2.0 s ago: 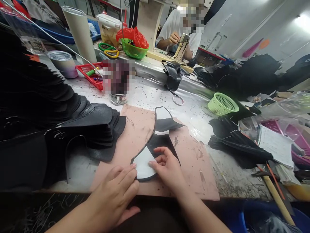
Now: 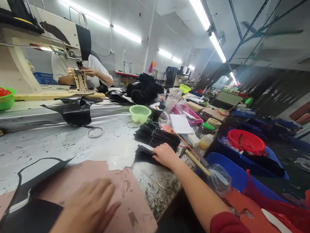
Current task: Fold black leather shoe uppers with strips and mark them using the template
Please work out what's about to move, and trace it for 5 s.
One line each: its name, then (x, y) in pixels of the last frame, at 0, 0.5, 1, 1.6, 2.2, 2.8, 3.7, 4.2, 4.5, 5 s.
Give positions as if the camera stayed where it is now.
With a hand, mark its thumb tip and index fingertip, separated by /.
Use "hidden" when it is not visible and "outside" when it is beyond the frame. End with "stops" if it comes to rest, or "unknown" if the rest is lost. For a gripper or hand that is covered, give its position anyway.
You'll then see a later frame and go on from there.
black leather shoe upper: (24, 206) (24, 206) (24, 206) hidden outside outside outside outside outside outside
left hand: (113, 198)/(112, 190) (161, 173)/(153, 162) (157, 177)/(148, 158) outside outside/(4, 194) outside unknown
right hand: (154, 156)/(154, 155) (168, 146)/(167, 149) (194, 166)/(218, 154) outside outside outside unknown

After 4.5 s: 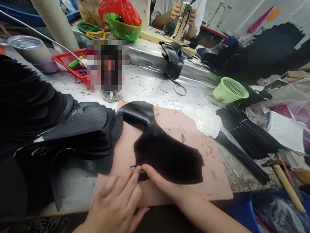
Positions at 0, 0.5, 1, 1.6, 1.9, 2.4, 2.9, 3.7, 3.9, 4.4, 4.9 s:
black leather shoe upper: (159, 144) (157, 140) (158, 139) (156, 138) (156, 135) (155, 135) (154, 135) (157, 156) (157, 159) (155, 157) (155, 157)
black zipper strip: (142, 174) (160, 169) (160, 170) (161, 167) (161, 166) (161, 166) (157, 167) (147, 196) (150, 199) (153, 197) (158, 198)
left hand: (146, 200)/(142, 190) (152, 197)/(148, 175) (157, 190)/(149, 168) (165, 192)/(155, 167) (163, 186)/(157, 166) (171, 200)/(158, 168) (162, 191)/(158, 170) (148, 185)/(141, 169) (148, 186)/(145, 178) (152, 187)/(149, 170) (161, 193)/(150, 171)
right hand: (149, 167)/(147, 164) (165, 160)/(163, 153) (167, 163)/(164, 157) (167, 166)/(164, 159) (167, 165)/(164, 160) (168, 163)/(166, 154) (178, 158)/(173, 158) (171, 198)/(165, 187) (172, 193)/(167, 182) (172, 191)/(166, 184) (173, 193)/(168, 190)

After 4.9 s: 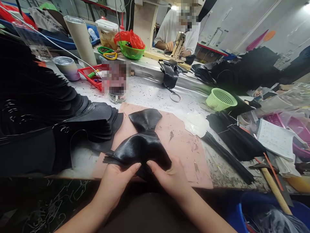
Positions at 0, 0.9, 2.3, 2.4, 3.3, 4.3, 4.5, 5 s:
black leather shoe upper: (143, 142) (142, 140) (144, 140) (144, 140) (143, 137) (141, 139) (140, 139) (138, 135)
black zipper strip: (141, 170) (144, 167) (141, 164) (141, 164) (143, 164) (138, 165) (136, 165) (134, 160)
left hand: (142, 161)/(138, 152) (149, 160)/(146, 151) unknown
right hand: (150, 162)/(147, 161) (155, 161)/(152, 152) (160, 164)/(157, 165) (159, 163)/(157, 165) (163, 166)/(162, 164) (161, 164)/(159, 165) (157, 165)/(156, 163) (159, 158)/(158, 162)

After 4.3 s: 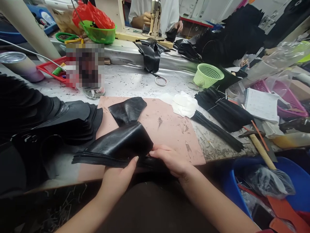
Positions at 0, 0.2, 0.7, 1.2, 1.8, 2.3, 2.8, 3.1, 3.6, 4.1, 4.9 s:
black leather shoe upper: (124, 134) (124, 134) (120, 130) (126, 131) (133, 133) stops
black zipper strip: (124, 162) (122, 162) (120, 157) (130, 157) (141, 157) stops
translucent marking pen: hidden hidden hidden (208, 135) (171, 155) (165, 160) stops
right hand: (146, 155)/(146, 157) (144, 157)/(143, 155) (145, 150)/(146, 153) (209, 141)/(207, 134) (160, 157)/(156, 158) (156, 159)/(152, 161) (157, 160)/(152, 162) stops

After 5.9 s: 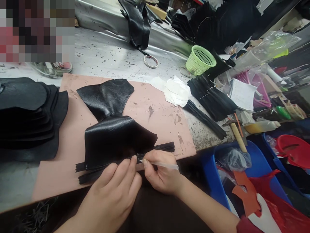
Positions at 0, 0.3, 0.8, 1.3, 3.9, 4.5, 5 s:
black leather shoe upper: (115, 128) (119, 130) (123, 126) (120, 136) (112, 183) (93, 187) outside
black zipper strip: (126, 159) (137, 160) (140, 163) (139, 179) (120, 132) (128, 128) (118, 126)
translucent marking pen: (160, 164) (191, 173) (200, 133) (181, 131) hidden hidden hidden
left hand: (133, 182)/(137, 176) (129, 183)/(134, 180) (117, 159)/(102, 157) (111, 172)/(103, 162) (62, 190)/(84, 192) (82, 148)/(94, 149) (78, 145)/(88, 141)
right hand: (147, 160)/(144, 165) (168, 158)/(165, 166) (192, 127)/(184, 134) (137, 192)/(130, 198) (118, 232)/(121, 202) (114, 197)/(113, 205) unknown

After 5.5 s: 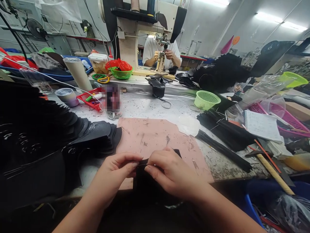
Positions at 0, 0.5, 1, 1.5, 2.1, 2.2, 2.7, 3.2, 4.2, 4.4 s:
black leather shoe upper: (150, 184) (151, 185) (151, 185) (152, 185) (152, 187) (153, 187) (153, 187) (153, 188) (157, 187) (159, 184)
black zipper strip: (144, 162) (145, 162) (146, 163) (147, 163) (150, 160) (149, 162) (151, 161) (150, 166) (155, 162) (156, 161)
left hand: (141, 164)/(143, 158) (140, 165)/(144, 159) (142, 169)/(145, 160) (144, 169)/(146, 162) (145, 169)/(143, 160) (144, 168)/(143, 162) (144, 170)/(146, 165) (146, 173)/(149, 169) (150, 168)/(149, 175) (151, 167)/(148, 172)
right hand: (146, 168)/(149, 174) (149, 165)/(155, 173) (149, 167)/(154, 173) (151, 167)/(156, 174) (151, 170)/(154, 176) (150, 169)/(153, 174) (152, 170)/(154, 176) (154, 168)/(156, 176) (159, 169)/(162, 172) (162, 166)/(166, 170)

